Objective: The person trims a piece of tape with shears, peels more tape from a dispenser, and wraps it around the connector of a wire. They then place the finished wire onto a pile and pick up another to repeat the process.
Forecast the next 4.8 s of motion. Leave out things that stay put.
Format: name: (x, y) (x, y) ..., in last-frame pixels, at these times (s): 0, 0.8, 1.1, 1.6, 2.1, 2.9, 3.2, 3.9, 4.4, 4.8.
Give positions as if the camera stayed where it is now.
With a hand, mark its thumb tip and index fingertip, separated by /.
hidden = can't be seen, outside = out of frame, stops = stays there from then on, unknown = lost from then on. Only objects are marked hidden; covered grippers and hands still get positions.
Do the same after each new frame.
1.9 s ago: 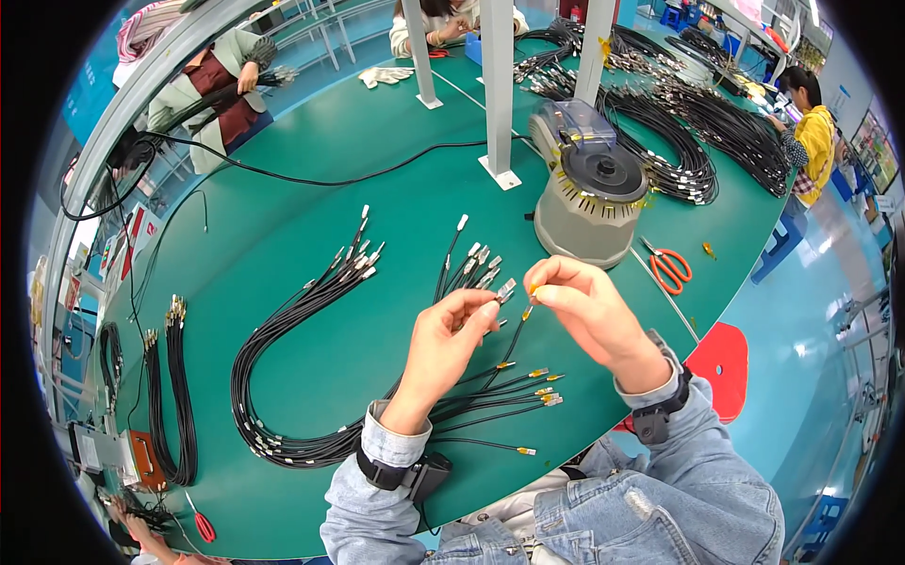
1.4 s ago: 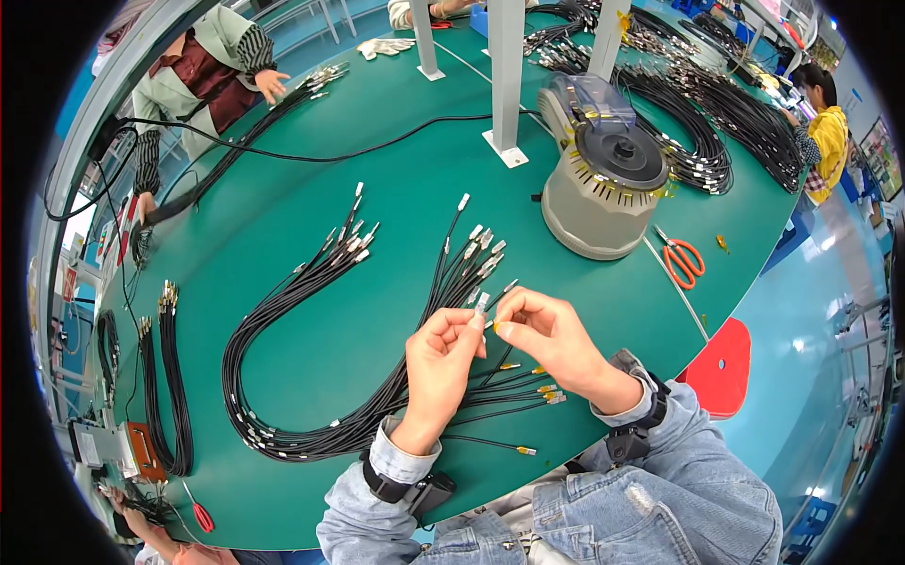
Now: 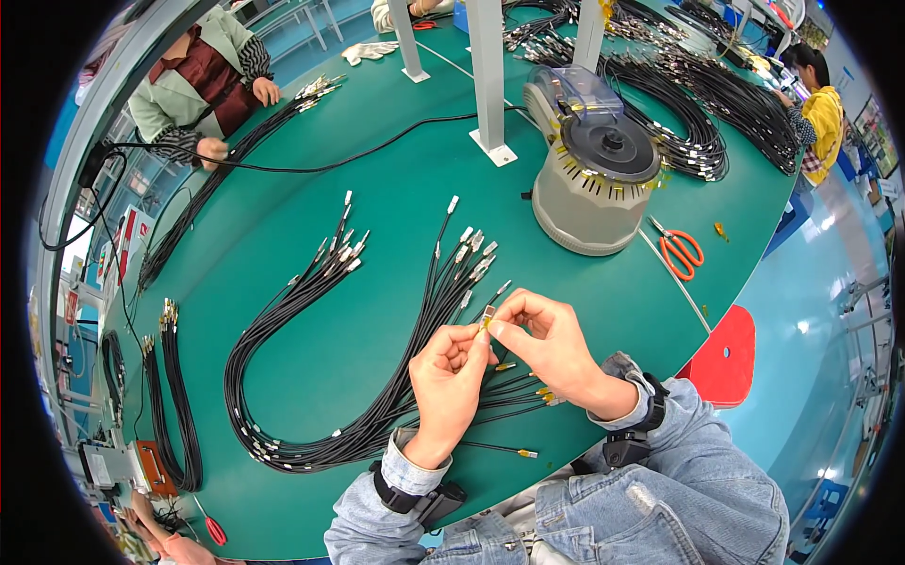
yellow tape strip: (488, 323) (484, 326) (483, 327) (475, 330) (477, 330) (483, 326) (483, 327) (485, 340) (519, 352) (560, 369)
black cable with metal connectors: (485, 323) (483, 325) (483, 326) (465, 325) (474, 325) (482, 326) (483, 327) (484, 341) (516, 352) (553, 369)
left hand: (483, 334)/(484, 328) (483, 334)/(484, 331) (484, 334)/(484, 333) (455, 322)/(468, 336) (462, 326)/(471, 338) (471, 334)/(479, 336) (471, 335)/(481, 340) (471, 331)/(490, 361) (495, 349)/(504, 364) (543, 372)/(551, 367)
right hand: (495, 328)/(495, 329) (495, 327)/(495, 330) (494, 328)/(494, 329) (493, 333)/(488, 321) (491, 339)/(490, 333) (496, 333)/(494, 332) (495, 330)/(495, 334) (496, 331)/(494, 332) (535, 293)/(521, 300) (686, 125)/(673, 127)

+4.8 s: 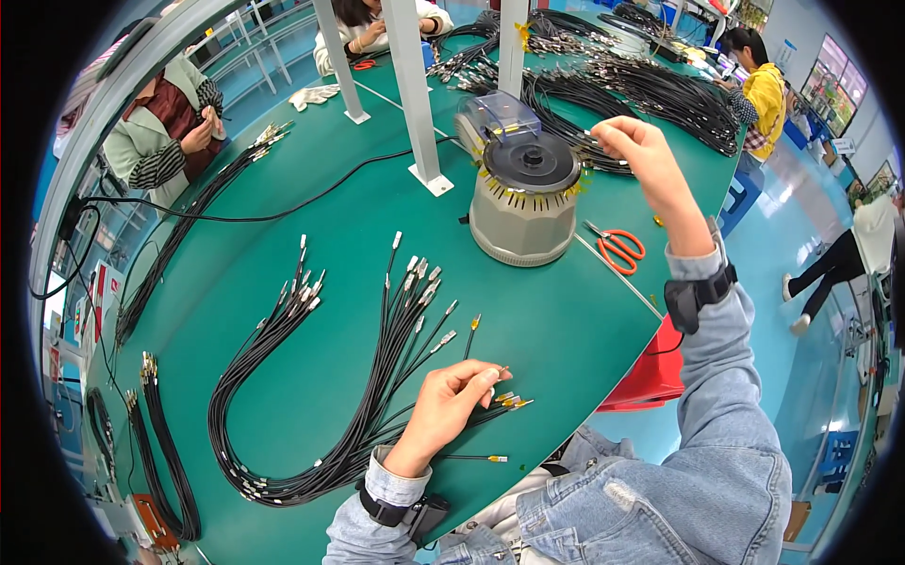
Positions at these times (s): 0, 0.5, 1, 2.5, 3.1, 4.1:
yellow tape strip: (502, 371) (490, 356) stops
yellow tape strip: hidden (576, 153) (572, 136) (469, 286) stops
left hand: (496, 380)/(505, 375) (492, 375)/(484, 359) (419, 364)/(413, 359) (389, 395)/(384, 389) (433, 384)/(430, 372) (434, 366)/(429, 361)
right hand: (603, 129)/(592, 133) (573, 144)/(581, 153) (574, 132)/(569, 138) (476, 293)/(474, 294) stops

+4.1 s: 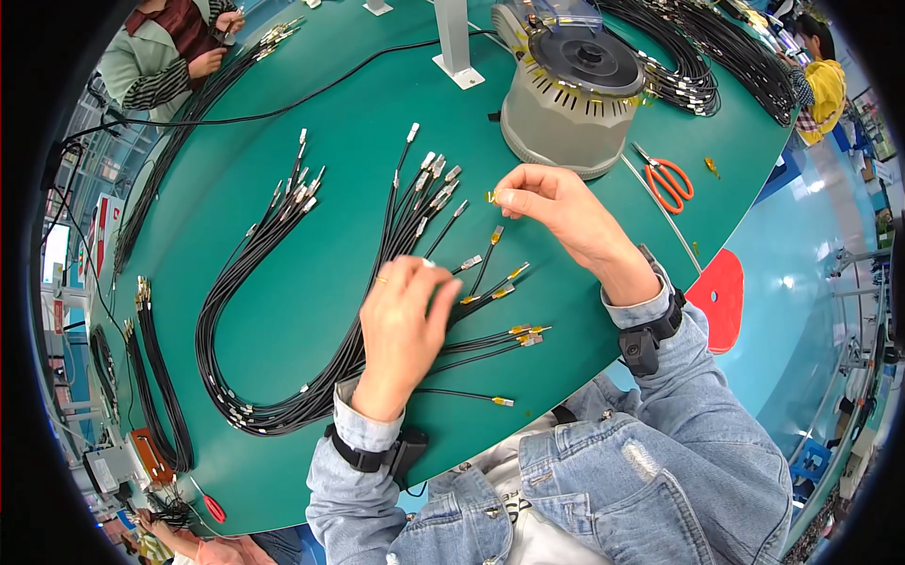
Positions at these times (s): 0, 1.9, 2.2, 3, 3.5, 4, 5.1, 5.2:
yellow tape strip: (491, 196) (443, 262) (445, 265) (441, 266) (442, 269) (441, 270) (434, 261) (434, 261)
left hand: (443, 284)/(437, 278) (435, 276)/(438, 262) (431, 275)/(442, 267) (417, 265)/(434, 278) (416, 265)/(431, 279) (412, 270)/(430, 285) (417, 274)/(421, 269) (417, 274)/(421, 269)
right hand: (502, 199)/(497, 203) (444, 269)/(446, 265) (444, 269)/(446, 265) (444, 279)/(443, 279) (449, 276)/(446, 279) (447, 276)/(445, 281) (445, 268)/(433, 267) (445, 268)/(433, 266)

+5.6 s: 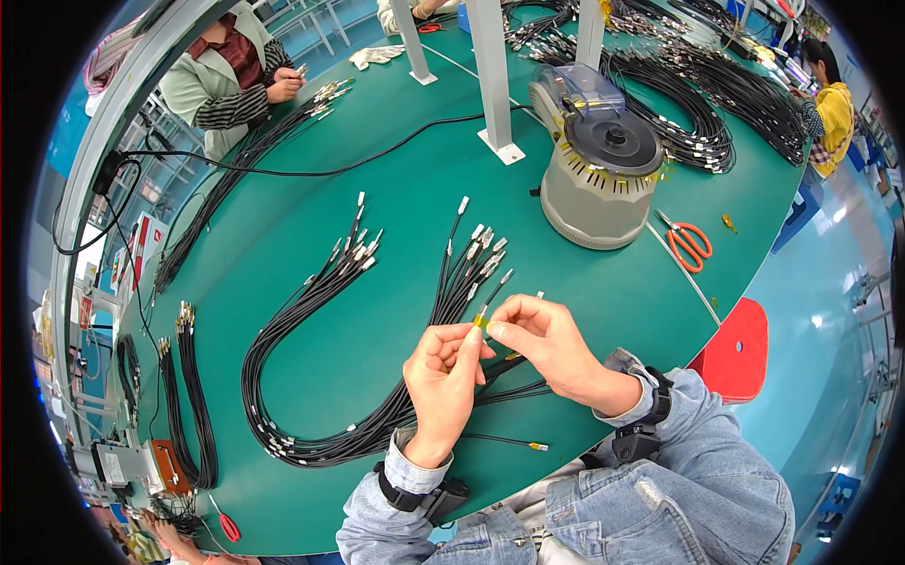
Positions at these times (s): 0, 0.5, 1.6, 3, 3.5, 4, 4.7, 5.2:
yellow tape strip: (481, 323) (483, 326) (491, 334) (541, 349) (541, 349) (541, 349) hidden hidden
yellow tape strip: hidden hidden hidden (662, 149) (619, 176) (546, 256) (500, 317) (486, 325)
black cable with metal connectors: (479, 323) (483, 326) (490, 336) (537, 352) (537, 352) (537, 352) hidden hidden
black cable with metal connectors: hidden hidden hidden (507, 328) (507, 328) (507, 328) (477, 318) (486, 323)
right hand: (496, 330)/(491, 331) (494, 332)/(490, 336) (494, 333)/(492, 336) (663, 139)/(663, 149) (633, 181)/(627, 184) (561, 256)/(552, 264) (511, 322)/(509, 325) (497, 334)/(495, 334)

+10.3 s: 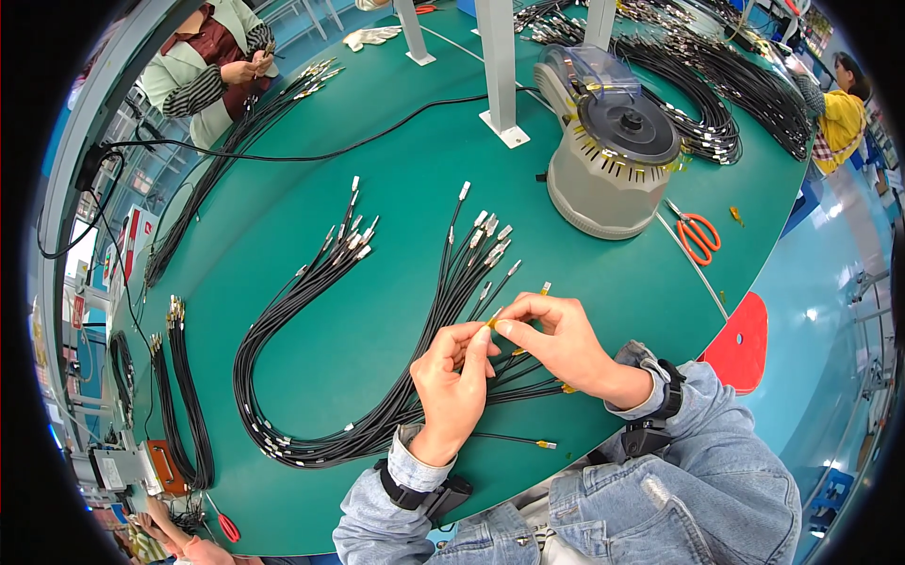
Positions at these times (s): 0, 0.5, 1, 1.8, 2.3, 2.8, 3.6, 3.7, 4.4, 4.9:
black cable with metal connectors: (491, 323) (492, 323) (491, 321) (493, 328) (491, 324) (490, 327) (490, 328) (494, 331) (544, 323) (552, 281)
U-shaped bundle of black cables: (297, 452) (297, 452) (297, 452) (297, 452) (297, 452) (297, 452) (297, 452) (297, 452) (309, 456) (314, 459)
left hand: (486, 332)/(485, 330) (484, 331)/(483, 331) (483, 328)/(480, 328) (486, 327)/(489, 330) (489, 334)/(496, 338) (482, 334)/(497, 343) (480, 333)/(496, 349) (489, 336)/(500, 342) (420, 424)/(420, 402) (434, 403)/(432, 384)
right hand: (505, 328)/(500, 330) (506, 329)/(503, 334) (507, 329)/(504, 334) (504, 327)/(502, 330) (505, 327)/(503, 330) (503, 318)/(497, 306) (503, 320)/(491, 327) (509, 305)/(496, 310) (551, 307)/(542, 314) (576, 274)/(567, 283)

